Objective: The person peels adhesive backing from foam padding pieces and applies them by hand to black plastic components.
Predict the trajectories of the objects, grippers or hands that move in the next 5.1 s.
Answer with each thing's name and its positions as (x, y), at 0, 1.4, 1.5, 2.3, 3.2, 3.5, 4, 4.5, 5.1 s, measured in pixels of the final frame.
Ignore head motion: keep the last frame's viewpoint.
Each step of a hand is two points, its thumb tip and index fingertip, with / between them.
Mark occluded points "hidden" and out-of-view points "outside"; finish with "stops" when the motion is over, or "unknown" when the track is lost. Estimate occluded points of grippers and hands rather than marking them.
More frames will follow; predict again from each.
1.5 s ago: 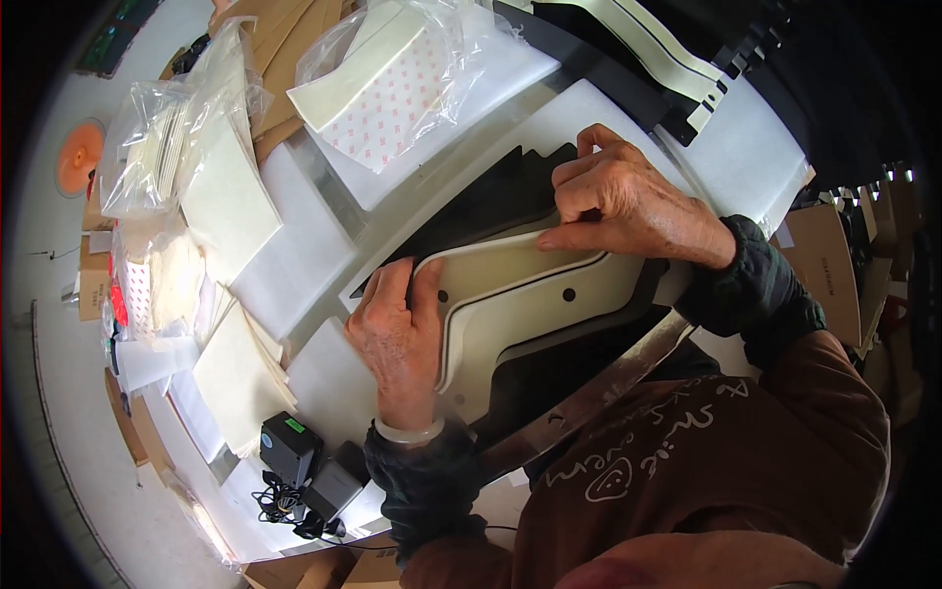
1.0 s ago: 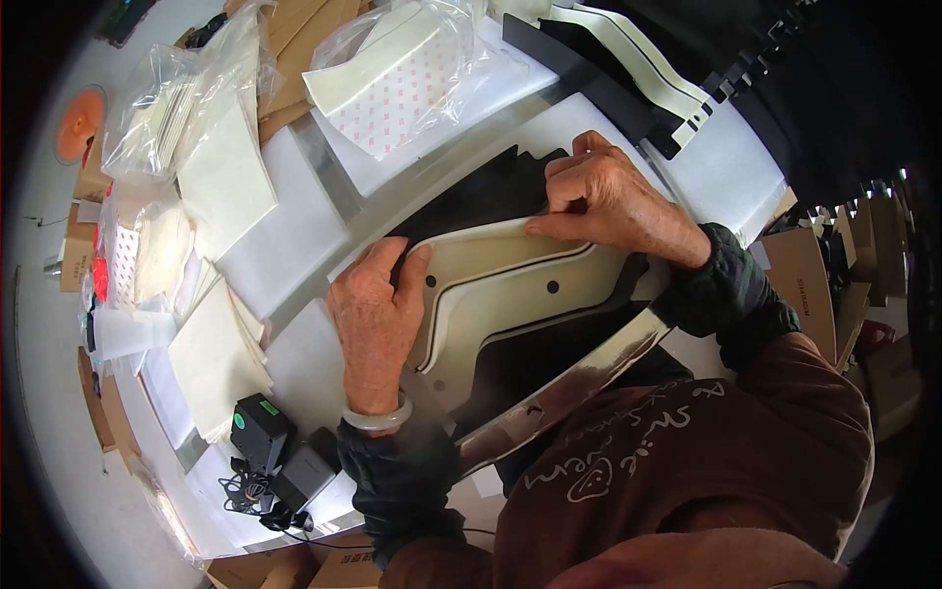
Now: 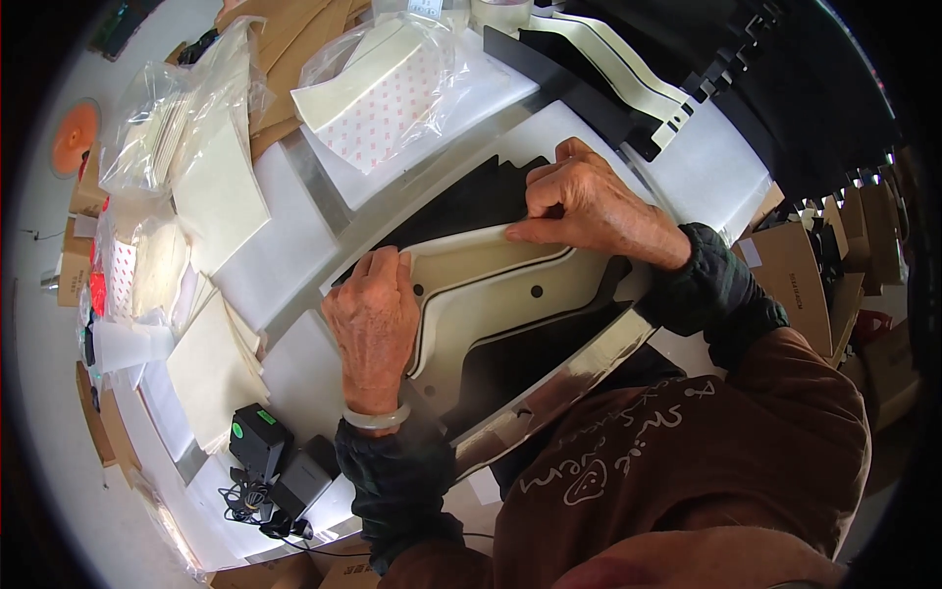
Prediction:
left hand: (403, 258)/(391, 273) (407, 253)/(389, 246) (410, 252)/(391, 244) (413, 270)/(392, 266) (406, 247)/(398, 234) (403, 250)/(396, 236) (405, 250)/(399, 237) (391, 253)/(377, 255) (394, 251)/(381, 248)
right hand: (518, 237)/(559, 232) (527, 217)/(548, 219) (528, 217)/(550, 220) (532, 223)/(529, 220) (520, 242)/(518, 244) (521, 219)/(515, 214) (513, 201)/(517, 195) (515, 220)/(514, 209) (517, 219)/(512, 210)

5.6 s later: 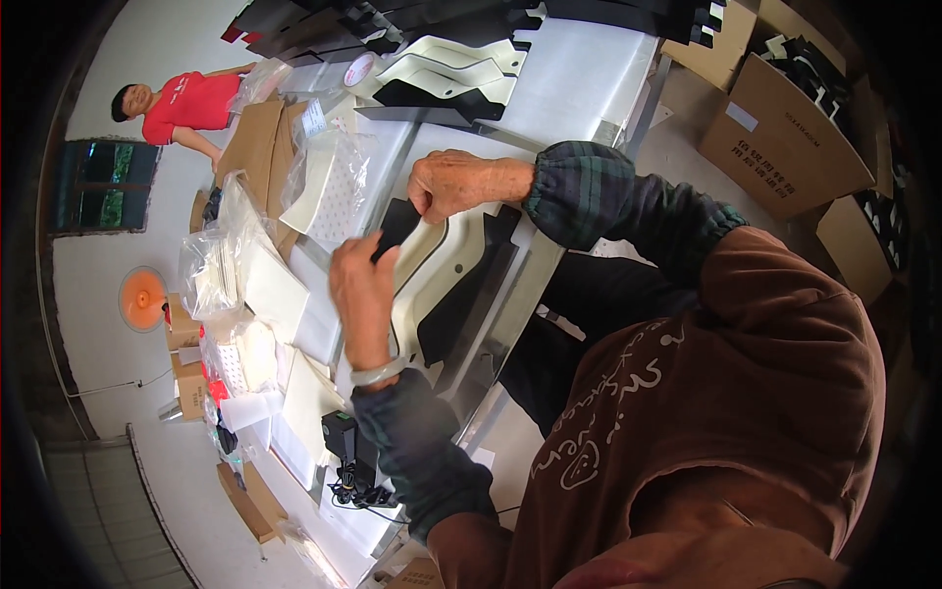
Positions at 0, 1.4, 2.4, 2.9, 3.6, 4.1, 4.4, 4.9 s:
black plastic part with cream foam padding: (434, 272) (460, 265) (465, 263) (446, 292) (444, 311) (448, 305) (437, 320) (437, 327)
left hand: (394, 257)/(381, 243) (441, 239)/(421, 239) (435, 241)/(423, 244) (400, 290)/(389, 265) (394, 296)/(385, 316) (389, 303)/(381, 318) (396, 345)/(385, 338) (408, 335)/(402, 340)
right hand: (438, 220)/(433, 215) (460, 228)/(456, 220) (442, 220)/(428, 206) (435, 226)/(422, 224) (404, 291)/(399, 280) (435, 251)/(420, 255) (411, 310)/(391, 308) (418, 322)/(410, 323)

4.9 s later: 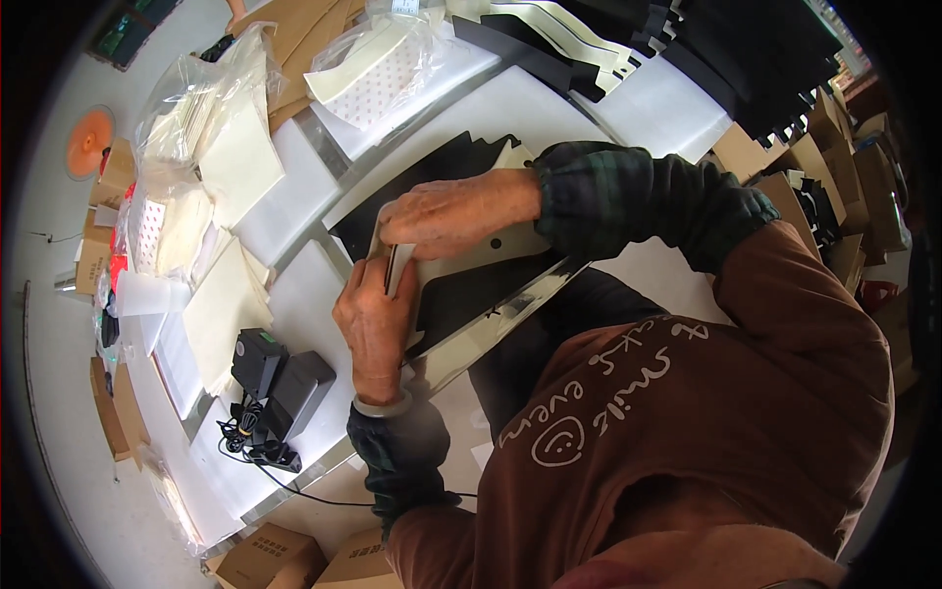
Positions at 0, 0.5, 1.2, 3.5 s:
black plastic part with cream foam padding: (449, 262) (457, 259) (445, 250) (535, 36)
left hand: (400, 261)/(389, 264) (404, 261)/(388, 262) (403, 286)/(375, 311) (336, 283)/(326, 277)
right hand: (420, 250)/(409, 248) (413, 247)/(410, 239) (471, 232)/(467, 214) (613, 145)/(614, 129)

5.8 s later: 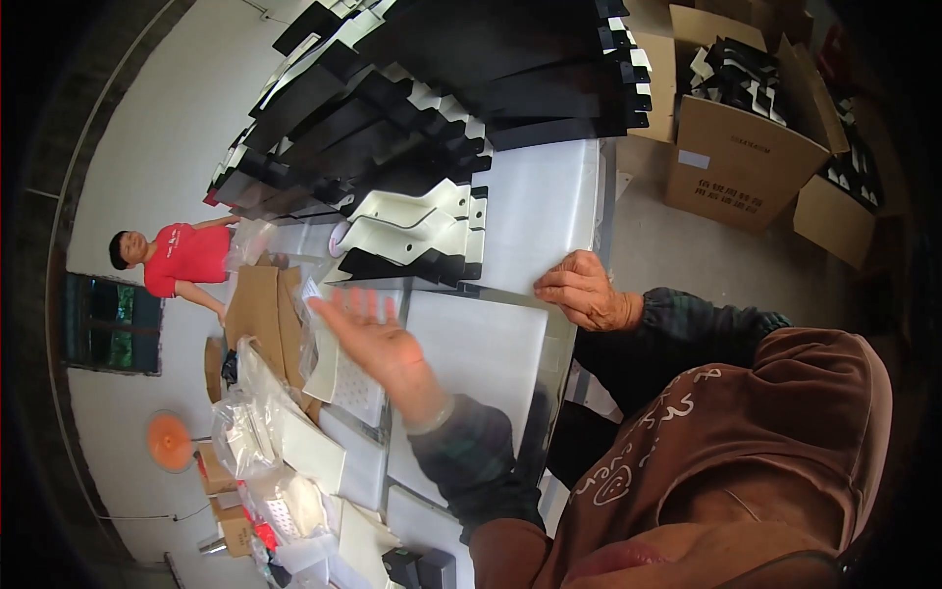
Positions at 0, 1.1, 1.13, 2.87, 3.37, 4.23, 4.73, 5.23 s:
black plastic part with cream foam padding: hidden hidden hidden hidden (703, 149) (735, 216) (534, 291) (430, 319)
open cardboard box of plastic parts: (739, 133) (752, 124) (747, 125) (718, 183) stops
left hand: (301, 317)/(331, 300) (468, 277)/(413, 273) (472, 271)/(416, 266) unknown
right hand: (557, 298)/(542, 292) (740, 126)/(729, 111) (744, 135)/(732, 124) (721, 316)/(725, 306) (691, 131)/(708, 122) (792, 240)/(786, 227) (742, 221)/(733, 209) (686, 283)/(679, 270)

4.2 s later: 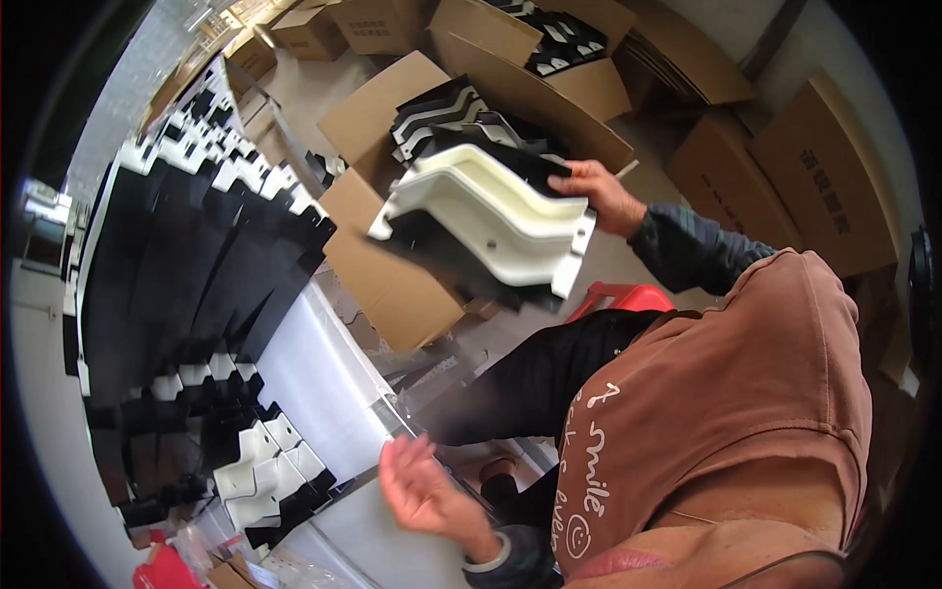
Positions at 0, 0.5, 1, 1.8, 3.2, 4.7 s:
black plastic part with cream foam padding: (483, 221) (384, 464) (344, 548) (251, 514) (299, 491) outside
stack of black and cream plastic parts: (274, 479) (274, 479) (274, 479) (274, 479) (318, 510) outside
left hand: (420, 457)/(385, 443) (406, 522)/(399, 476) (388, 572)/outside (252, 566)/(243, 542) (290, 573)/(292, 527) unknown
right hand: (550, 183)/(535, 177) (490, 223)/(476, 217) (494, 319)/(477, 317) (243, 422)/(236, 410) (366, 423)/(307, 402) outside

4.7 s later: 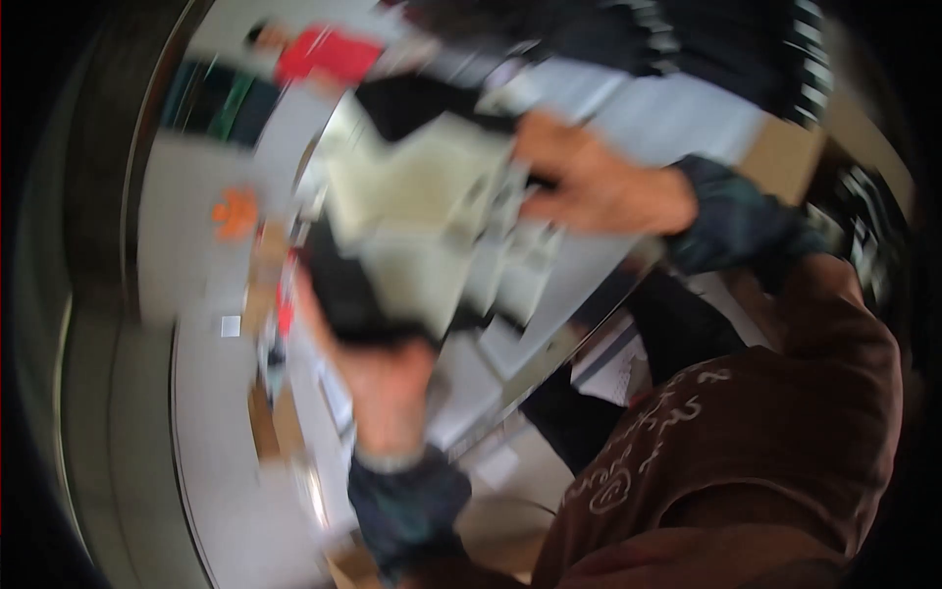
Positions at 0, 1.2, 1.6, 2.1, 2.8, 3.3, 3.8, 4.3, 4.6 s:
black plastic part with cream foam padding: (405, 206) (527, 231) (477, 251) (506, 242) (306, 332) (291, 472) (298, 474) (291, 433) (292, 419)
stack of black and cream plastic parts: (434, 236) (556, 261) (513, 274) (537, 271) (337, 347) (303, 463) (304, 470) (298, 434) (298, 418)
left hand: (297, 278)/(332, 226) (417, 280)/(464, 233) (385, 301)/(447, 256) (416, 294)/(480, 258) (241, 387)/(282, 333) (285, 510)/(301, 482) (292, 503)/(306, 483) (280, 457)/(296, 447) (281, 440)/(294, 431)
right hand: (525, 208)/(488, 153) (617, 250)/(608, 202) (581, 260)/(558, 211) (602, 261)/(585, 210) (384, 292)/(330, 262) (320, 444)/(296, 441) (323, 454)/(302, 449) (316, 421)/(299, 412) (319, 402)/(303, 397)

